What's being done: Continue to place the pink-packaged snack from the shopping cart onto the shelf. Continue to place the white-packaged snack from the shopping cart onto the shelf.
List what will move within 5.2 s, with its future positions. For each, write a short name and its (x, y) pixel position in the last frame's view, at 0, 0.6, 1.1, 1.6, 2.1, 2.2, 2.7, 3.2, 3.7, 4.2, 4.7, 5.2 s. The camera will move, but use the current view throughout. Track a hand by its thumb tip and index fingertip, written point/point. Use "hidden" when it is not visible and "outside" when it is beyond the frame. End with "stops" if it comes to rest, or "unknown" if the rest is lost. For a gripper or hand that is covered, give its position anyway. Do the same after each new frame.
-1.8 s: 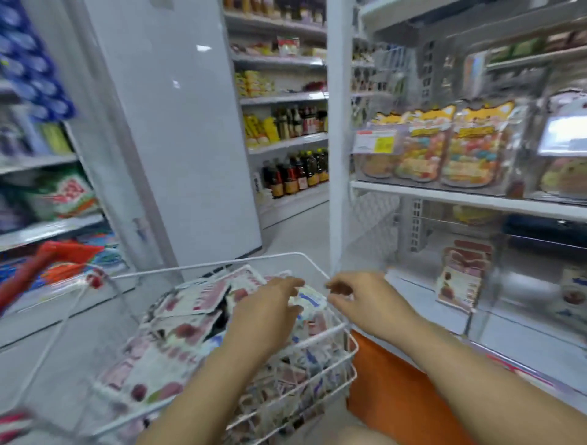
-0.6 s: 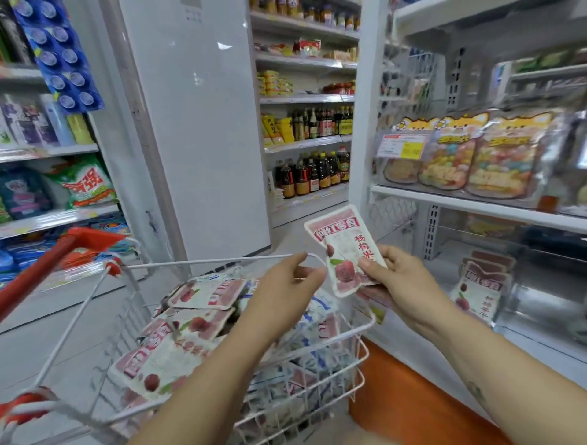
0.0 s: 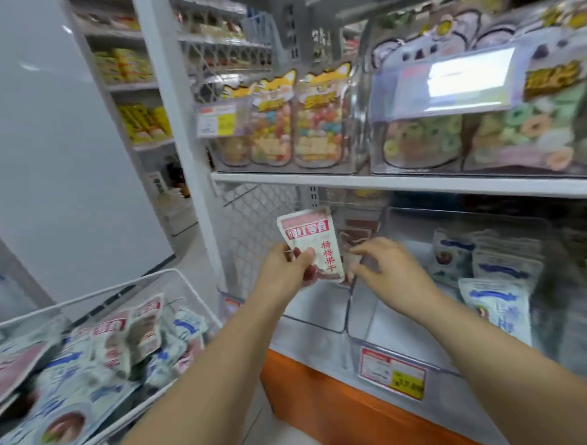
pink dried bayberry packet: (312, 245) (344, 264) (347, 262) (346, 271) (350, 266) stops
white and blue plum packet: (73, 413) (73, 413) (73, 413) (73, 413) (73, 413) (73, 413) (28, 419) (276, 268) (441, 264) (480, 319) (509, 311) (509, 301)
white and blue plum packet: (498, 310) (498, 310) (498, 310) (498, 310) (498, 310) (498, 310) (498, 310) (498, 310) (498, 310) (498, 310) (498, 310) (526, 320)
left hand: (308, 254)/(307, 252) (342, 280)/(349, 271) (346, 279)/(352, 264) (323, 282)/(323, 257) (60, 396)/(73, 356) (48, 408)/(58, 364) (80, 407)/(78, 360) (225, 298)/(182, 257) (426, 274)/(431, 267) (480, 318)/(469, 322) (508, 350)/(454, 305) (496, 322)/(471, 287)
right hand: (348, 266)/(347, 256) (351, 266)/(350, 254) (352, 266)/(349, 254) (338, 271)/(334, 256) (141, 381)/(143, 366) (113, 389)/(131, 359) (72, 406)/(119, 390) (289, 271)/(292, 252) (433, 294)/(441, 279) (522, 288)/(524, 266) (526, 283)/(522, 264) (525, 284)/(521, 265)

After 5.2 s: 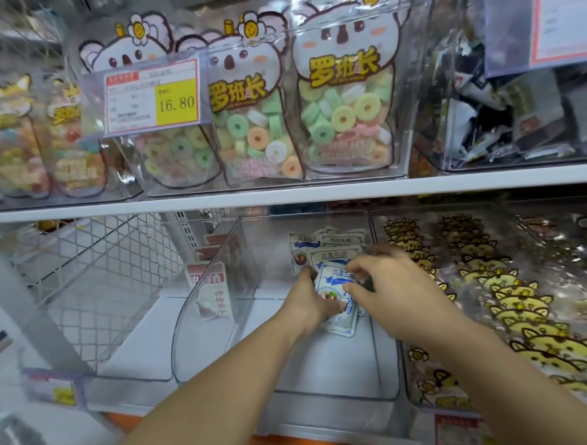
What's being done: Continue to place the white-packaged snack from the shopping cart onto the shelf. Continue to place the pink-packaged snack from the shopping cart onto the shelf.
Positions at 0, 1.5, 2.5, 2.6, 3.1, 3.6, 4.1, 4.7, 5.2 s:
white and blue plum packet: (336, 295) (345, 304) (347, 303) (346, 303) (346, 305) hidden hidden hidden hidden
white and blue plum packet: (356, 307) hidden (338, 266) (338, 266) (338, 266) hidden hidden hidden hidden
left hand: (344, 311)/(325, 282) (344, 312)/(338, 285) (345, 308)/(322, 285) (344, 310)/(330, 290) (344, 311)/(319, 282) (170, 354)/(178, 316) outside outside outside
right hand: (341, 278)/(341, 259) (342, 281)/(341, 261) (357, 287)/(357, 258) (357, 287)/(357, 259) (356, 287)/(356, 260) (205, 326)/(207, 302) outside outside outside

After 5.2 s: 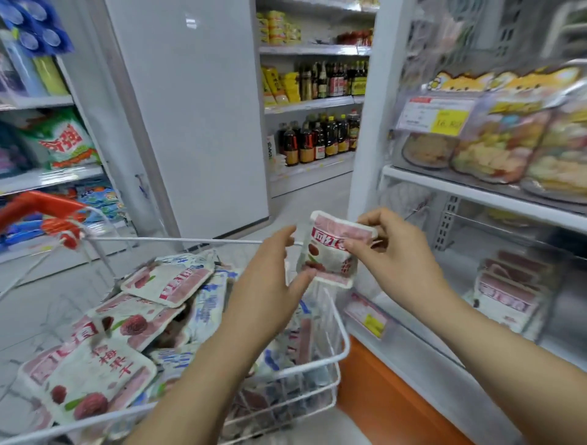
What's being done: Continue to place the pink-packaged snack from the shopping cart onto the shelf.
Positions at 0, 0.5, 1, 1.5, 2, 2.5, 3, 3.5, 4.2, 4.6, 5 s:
pink dried bayberry packet: (336, 250) (484, 292) (488, 320) (493, 323) (483, 330) (483, 330) (483, 330) (483, 330) (483, 330) (483, 330) hidden
pink dried bayberry packet: (168, 283) (168, 283) (168, 283) (168, 283) (168, 283) (168, 283) (175, 273) (227, 275) (466, 302) (492, 298) (482, 324)
left hand: (315, 270)/(297, 224) (467, 296)/(468, 277) (470, 321)/(474, 305) (475, 323)/(458, 283) (304, 303)/(315, 276) (178, 314)/(184, 285) (178, 317)/(185, 282) (211, 328)/(196, 262) (451, 325)/(442, 316) (481, 318)/(458, 305) (482, 347)/(464, 331)
right hand: (343, 243)/(355, 237) (498, 290)/(505, 279) (516, 300)/(524, 318) (521, 287)/(537, 318) (347, 279)/(342, 277) (222, 282)/(225, 268) (173, 290)/(202, 278) (246, 257)/(250, 254) (463, 298)/(473, 278) (496, 296)/(508, 282) (480, 315)/(490, 306)

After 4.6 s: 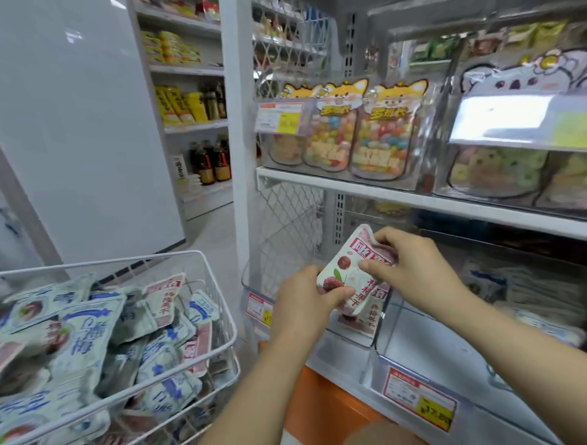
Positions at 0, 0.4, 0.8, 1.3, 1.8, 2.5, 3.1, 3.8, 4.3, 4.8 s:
pink dried bayberry packet: (356, 270) (363, 297) (367, 302) (365, 303) (368, 304) (369, 301) (366, 299) stops
pink dried bayberry packet: (163, 300) (163, 300) (163, 300) (163, 300) (163, 300) (163, 300) (163, 300) (163, 300) (164, 304) (175, 257)
left hand: (353, 289)/(336, 283) (366, 317)/(355, 308) (367, 323)/(349, 317) (363, 319)/(354, 311) (364, 324)/(348, 308) (374, 314)/(360, 308) (361, 313)/(336, 282) (118, 336)/(121, 297) (89, 344)/(96, 311) (88, 334)/(100, 301)
right hand: (359, 267)/(366, 254) (360, 290)/(365, 279) (368, 277)/(371, 286) (370, 281)/(377, 294) (382, 268)/(366, 273) (377, 265)/(376, 265) (374, 260)/(360, 258) (178, 311)/(172, 304) (171, 304)/(173, 301) (198, 258)/(193, 248)

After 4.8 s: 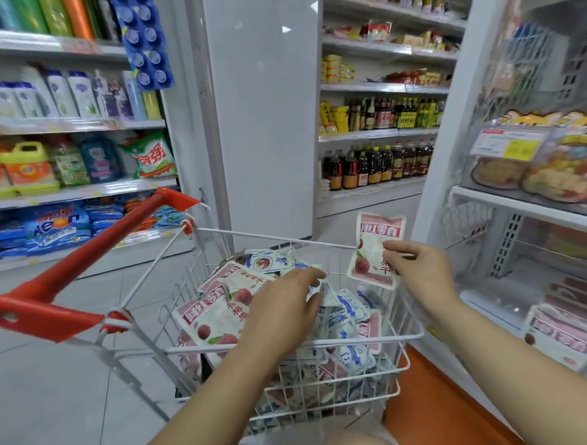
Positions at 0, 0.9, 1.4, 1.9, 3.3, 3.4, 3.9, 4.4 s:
pink dried bayberry packet: (377, 250) (544, 323) (536, 354) (555, 352) (538, 353) (546, 353) stops
left hand: (323, 289)/(327, 269) (529, 329)/(527, 318) (520, 356)/(508, 343) (533, 382)/(507, 346) (529, 363)/(490, 313) (523, 346)/(500, 300) (348, 299)/(354, 275) (241, 297)/(251, 268)
right hand: (387, 255)/(384, 245) outside outside outside/(586, 322) outside/(584, 325) outside (407, 291)/(398, 281) (261, 285)/(272, 268)

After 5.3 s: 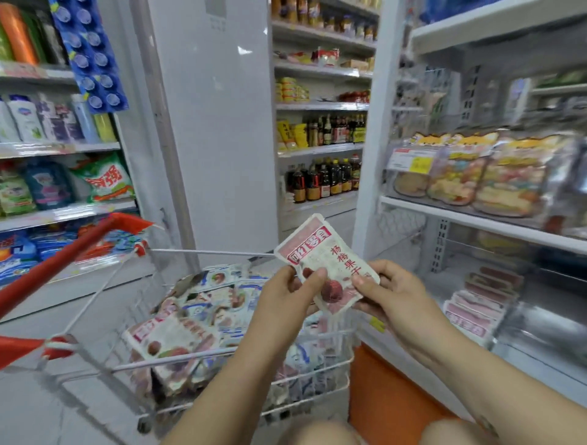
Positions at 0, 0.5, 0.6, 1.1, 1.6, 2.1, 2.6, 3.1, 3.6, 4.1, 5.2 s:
pink dried bayberry packet: (326, 263) (456, 278) (467, 293) (463, 333) (465, 337) (467, 334) (466, 331) (462, 331) (452, 331) (437, 331) (437, 331)
pink dried bayberry packet: (168, 341) (168, 341) (168, 341) (168, 341) (168, 341) (168, 341) (168, 341) (168, 341) (168, 341) hidden (355, 268)
left hand: (325, 271)/(324, 271) (437, 285)/(444, 279) (449, 297)/(455, 294) (449, 346)/(440, 335) (453, 356)/(444, 345) (467, 364)/(461, 357) (466, 348)/(463, 342) (454, 345)/(433, 313) (377, 310)/(384, 289) (190, 308)/(197, 285) (350, 277)/(351, 263)
right hand: (353, 281)/(354, 278) (499, 327)/(490, 313) (498, 337)/(489, 318) (496, 331)/(486, 314) (496, 330)/(486, 312) (495, 329)/(485, 310) (496, 330)/(483, 310) (496, 331)/(483, 310) (422, 303)/(412, 287) (231, 316)/(227, 306) (366, 287)/(363, 277)

